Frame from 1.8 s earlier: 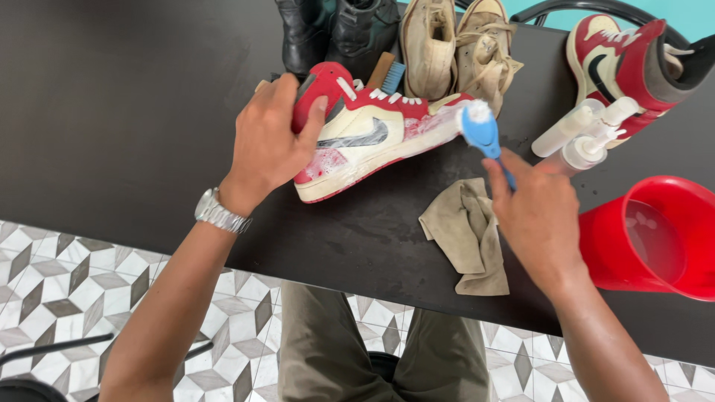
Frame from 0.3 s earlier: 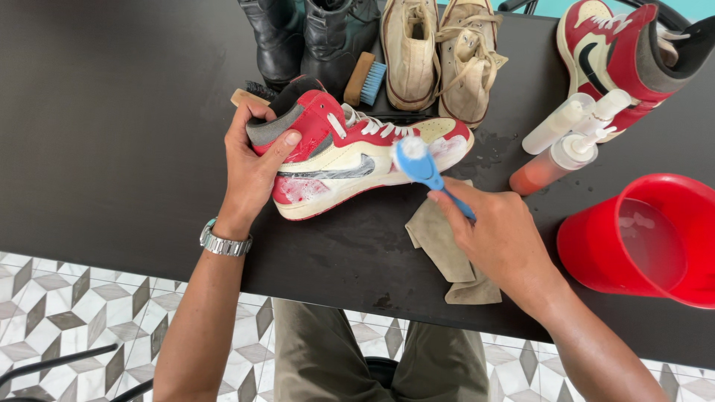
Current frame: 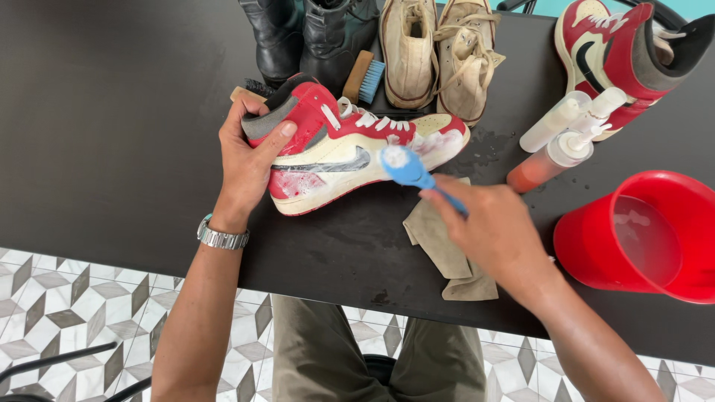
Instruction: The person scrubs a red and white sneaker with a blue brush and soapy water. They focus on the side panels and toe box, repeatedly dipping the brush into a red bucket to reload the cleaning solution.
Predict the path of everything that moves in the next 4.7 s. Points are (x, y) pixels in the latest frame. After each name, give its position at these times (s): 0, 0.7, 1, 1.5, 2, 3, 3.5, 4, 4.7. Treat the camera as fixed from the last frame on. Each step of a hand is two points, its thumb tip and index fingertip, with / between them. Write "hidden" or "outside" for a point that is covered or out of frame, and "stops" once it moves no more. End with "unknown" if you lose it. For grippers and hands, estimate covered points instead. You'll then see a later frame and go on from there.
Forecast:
blue long-handled scrub brush: (420, 179) (473, 154) (475, 154) (460, 164) (453, 160) (472, 152) (442, 171) (469, 157) (442, 171)
left hand: (294, 119)/(266, 119) (278, 115)/(250, 124) (279, 117)/(250, 123) (286, 127)/(251, 128) (276, 113)/(253, 115) (282, 121)/(253, 119) (285, 118)/(255, 119) (286, 118)/(256, 119) (279, 113)/(254, 119)
right hand: (430, 192)/(423, 187) (475, 170)/(471, 165) (474, 173)/(472, 166) (458, 189)/(453, 183) (463, 174)/(457, 168) (464, 172)/(466, 164) (453, 180)/(451, 171) (471, 169)/(475, 162) (444, 189)/(442, 182)

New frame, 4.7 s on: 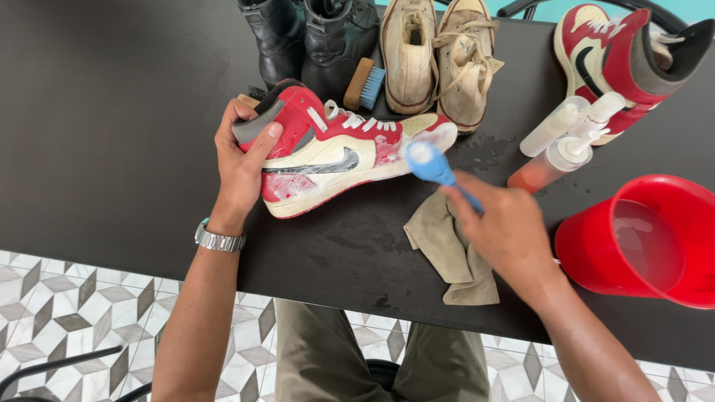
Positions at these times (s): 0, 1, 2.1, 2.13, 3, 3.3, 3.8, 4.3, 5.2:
red and white high-top sneaker: (336, 148) (333, 147) (321, 145) (321, 145) (320, 143) (325, 141) (329, 142) (328, 154) (331, 146)
blue long-handled scrub brush: (442, 176) (459, 160) (383, 173) (379, 178) (382, 144) (391, 143) (350, 177) (346, 137) (330, 158)
left hand: (281, 120)/(257, 126) (279, 117)/(255, 127) (277, 116)/(255, 128) (277, 116)/(255, 128) (265, 117)/(259, 127) (250, 110)/(255, 126) (251, 116)/(264, 142) (247, 122)/(269, 148) (240, 123)/(265, 148)
right hand: (444, 194)/(442, 187) (462, 177)/(462, 168) (391, 181)/(397, 179) (389, 183)/(393, 181) (393, 160)/(383, 136) (406, 158)/(394, 133) (366, 188)/(352, 163) (361, 151)/(363, 137) (336, 184)/(337, 165)

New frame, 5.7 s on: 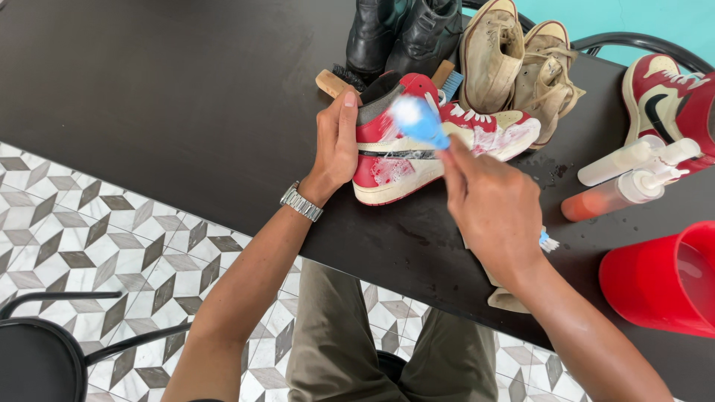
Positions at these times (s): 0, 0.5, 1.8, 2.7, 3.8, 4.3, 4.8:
blue long-handled scrub brush: (436, 136) (441, 133) (422, 147) (445, 139) (468, 179) (494, 166) (506, 155)
right hand: (434, 167)/(437, 154) (444, 160)/(443, 144) (440, 154)/(448, 139) (443, 165)/(443, 150) (483, 188)/(484, 176) (495, 179)/(500, 166) (500, 176)/(503, 166)

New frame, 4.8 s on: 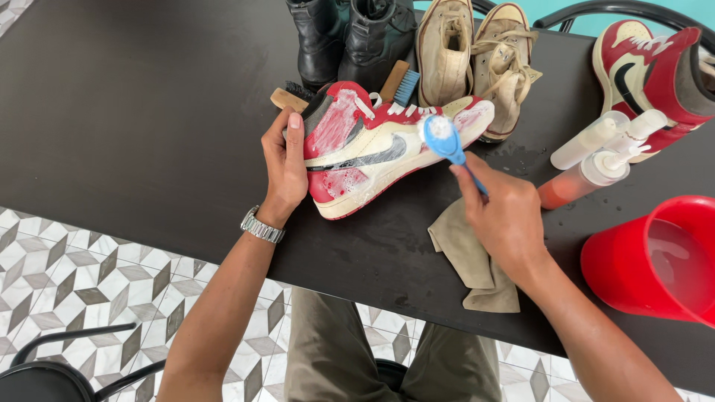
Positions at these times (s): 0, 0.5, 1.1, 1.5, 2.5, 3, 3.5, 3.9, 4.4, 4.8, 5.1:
blue long-handled scrub brush: (455, 154) (433, 175) (452, 161) (429, 177) (445, 164) (476, 145) (453, 160) (436, 170) (479, 145) (478, 146) (470, 150)
right hand: (451, 177)/(455, 165) (444, 184)/(446, 173) (455, 176)/(457, 163) (443, 184)/(442, 173) (457, 174)/(462, 164) (469, 168)/(470, 155) (462, 172)/(468, 160) (451, 179)/(456, 169) (473, 167)/(472, 156) (478, 165)/(477, 153) (462, 174)/(465, 162)

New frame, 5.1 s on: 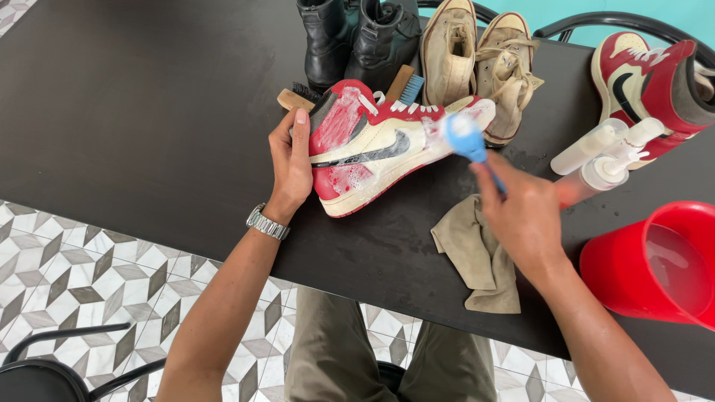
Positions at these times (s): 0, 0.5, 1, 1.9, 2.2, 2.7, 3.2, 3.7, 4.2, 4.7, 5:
blue long-handled scrub brush: (476, 153) (468, 158) (457, 164) (458, 163) (467, 160) (459, 161) (496, 145) (470, 158) (467, 162) (476, 155) (469, 161)
right hand: (468, 176)/(471, 165) (477, 171)/(480, 161) (457, 184)/(458, 171) (457, 184)/(459, 171) (469, 177)/(467, 166) (470, 173)/(474, 162) (491, 161)/(495, 154) (465, 177)/(466, 166) (478, 170)/(482, 160) (483, 168)/(486, 158) (479, 169)/(481, 163)

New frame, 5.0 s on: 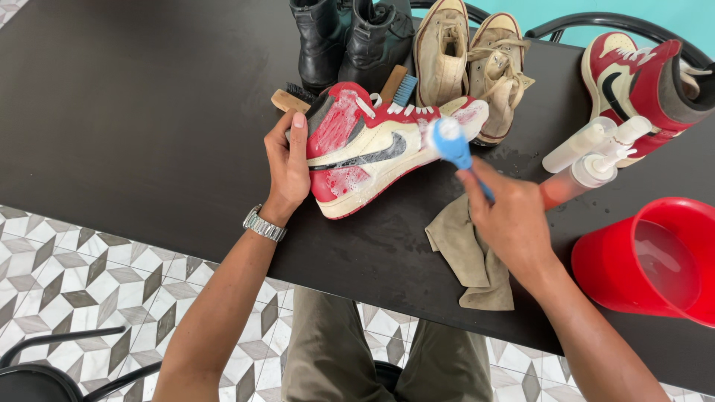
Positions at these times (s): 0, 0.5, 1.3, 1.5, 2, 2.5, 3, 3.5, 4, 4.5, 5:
blue long-handled scrub brush: (461, 160) (461, 150) (408, 162) (416, 150) (425, 152) (415, 155) (386, 169) (370, 154) (374, 158) (380, 184) (385, 183)
left hand: (299, 114)/(309, 146) (300, 116)/(307, 148) (302, 116)/(309, 147) (302, 116)/(309, 147) (300, 117)/(309, 146) (299, 118)/(308, 147) (287, 117)/(307, 142) stops
right hand: (471, 168)/(473, 162) (473, 160)/(470, 161) (420, 169)/(421, 161) (419, 160)/(422, 154) (430, 167)/(432, 154) (413, 179)/(417, 168) (387, 192)/(391, 179) (374, 176)/(378, 159) (385, 174)/(385, 155) (394, 199)/(391, 181) (395, 198)/(395, 182)

